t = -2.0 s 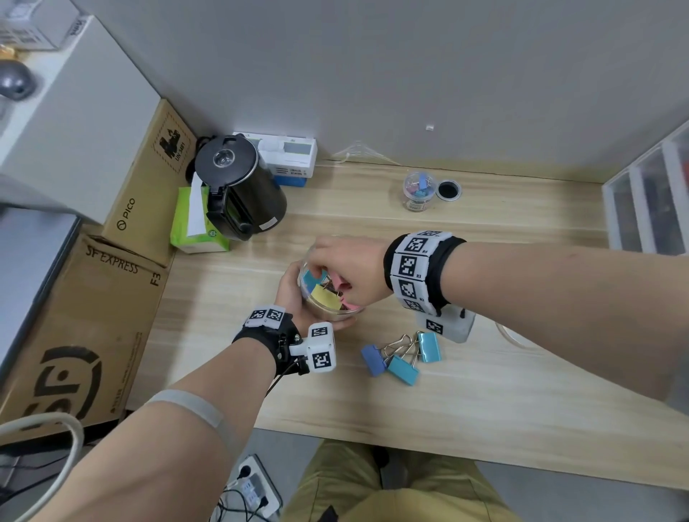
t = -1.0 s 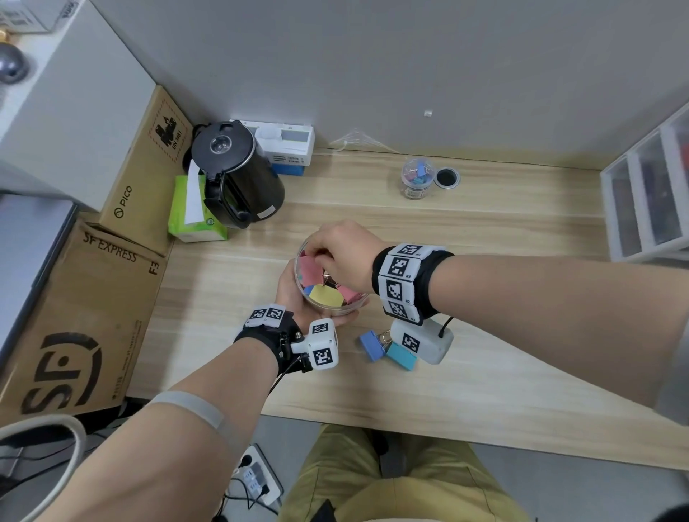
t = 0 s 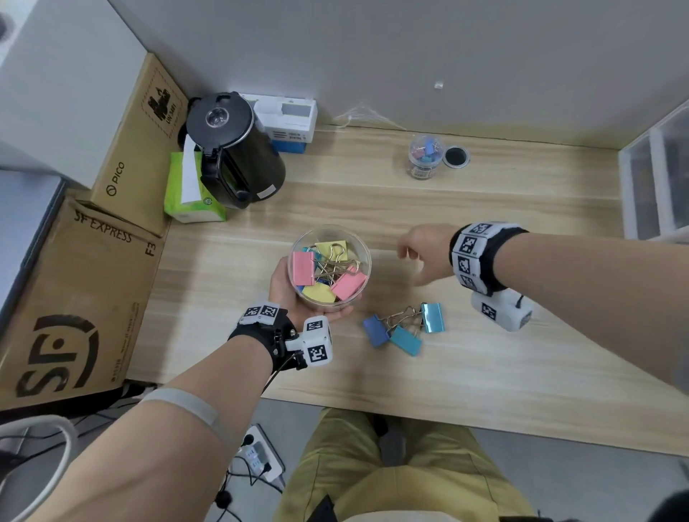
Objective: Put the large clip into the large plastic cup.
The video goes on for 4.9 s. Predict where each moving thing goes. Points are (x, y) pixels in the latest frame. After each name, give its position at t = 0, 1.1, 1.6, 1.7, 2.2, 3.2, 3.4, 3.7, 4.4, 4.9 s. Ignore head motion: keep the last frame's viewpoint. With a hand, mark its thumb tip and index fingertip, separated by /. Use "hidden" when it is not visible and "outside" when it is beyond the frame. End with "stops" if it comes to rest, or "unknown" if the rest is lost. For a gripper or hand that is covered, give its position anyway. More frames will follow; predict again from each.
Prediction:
large clear plastic cup: (329, 268) (344, 265) (348, 266) (348, 265) (341, 248) (351, 252) (356, 254) (364, 266) (352, 267) (350, 261)
teal binder clip: (406, 340) (390, 328) (383, 305) (381, 300) (402, 222) (359, 267) (355, 271) (363, 277) (351, 280) (347, 278)
teal binder clip: (433, 317) hidden (449, 335) (450, 336) (460, 267) (424, 261) (411, 252) (408, 262) (395, 263) (387, 263)
blue binder clip: (376, 330) (373, 305) (388, 281) (391, 270) (398, 297) stops
left hand: (305, 251)/(343, 268) (318, 244)/(355, 265) (321, 246)/(358, 268) (321, 245)/(359, 266) (315, 228)/(353, 247) (330, 231)/(359, 251) (338, 231)/(373, 254) (347, 233)/(373, 259) (340, 240)/(359, 259) (331, 238)/(363, 259)
right hand: (414, 281)/(403, 257) (417, 315)/(410, 307) (413, 305)/(401, 295) (408, 307)/(402, 297) (423, 213)/(432, 231) (363, 232)/(375, 212) (362, 215)/(368, 198) (344, 238)/(340, 225) (348, 261)/(347, 247) (364, 245)/(354, 250)

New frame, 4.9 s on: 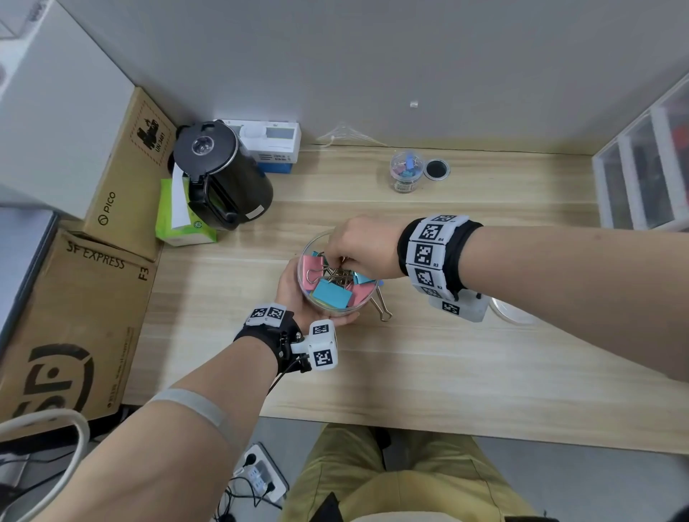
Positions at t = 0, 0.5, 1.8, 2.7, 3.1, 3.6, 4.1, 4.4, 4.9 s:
large clear plastic cup: (337, 277) (311, 286) (348, 267) (407, 274) (415, 273) (410, 262) (419, 248) (429, 248) (469, 180)
teal binder clip: (332, 294) (305, 306) (348, 284) (398, 294) (408, 293) hidden hidden hidden hidden
teal binder clip: (366, 280) (332, 275) hidden (433, 269) (440, 268) hidden hidden hidden hidden
blue binder clip: (382, 308) (382, 308) (357, 238) (423, 249) (433, 249) hidden hidden hidden hidden
round clear plastic lid: (512, 312) hidden hidden (525, 283) (528, 219) (444, 248) (451, 227) (466, 195) (485, 154)
left hand: (317, 255)/(349, 274) (285, 269)/(325, 282) (337, 245)/(366, 258) (391, 249)/(415, 272) (402, 252)/(423, 273) (390, 245)/(410, 259) (397, 232)/(420, 248) (414, 218)/(438, 235) (463, 185)/(447, 207)
right hand: (347, 262)/(338, 267) (369, 260)/(364, 241) (344, 257)/(354, 229) (501, 312)/(523, 274) (476, 255)/(498, 197) (413, 292)/(423, 231) (408, 260)/(425, 200) (425, 228)/(448, 187) (460, 186)/(476, 152)

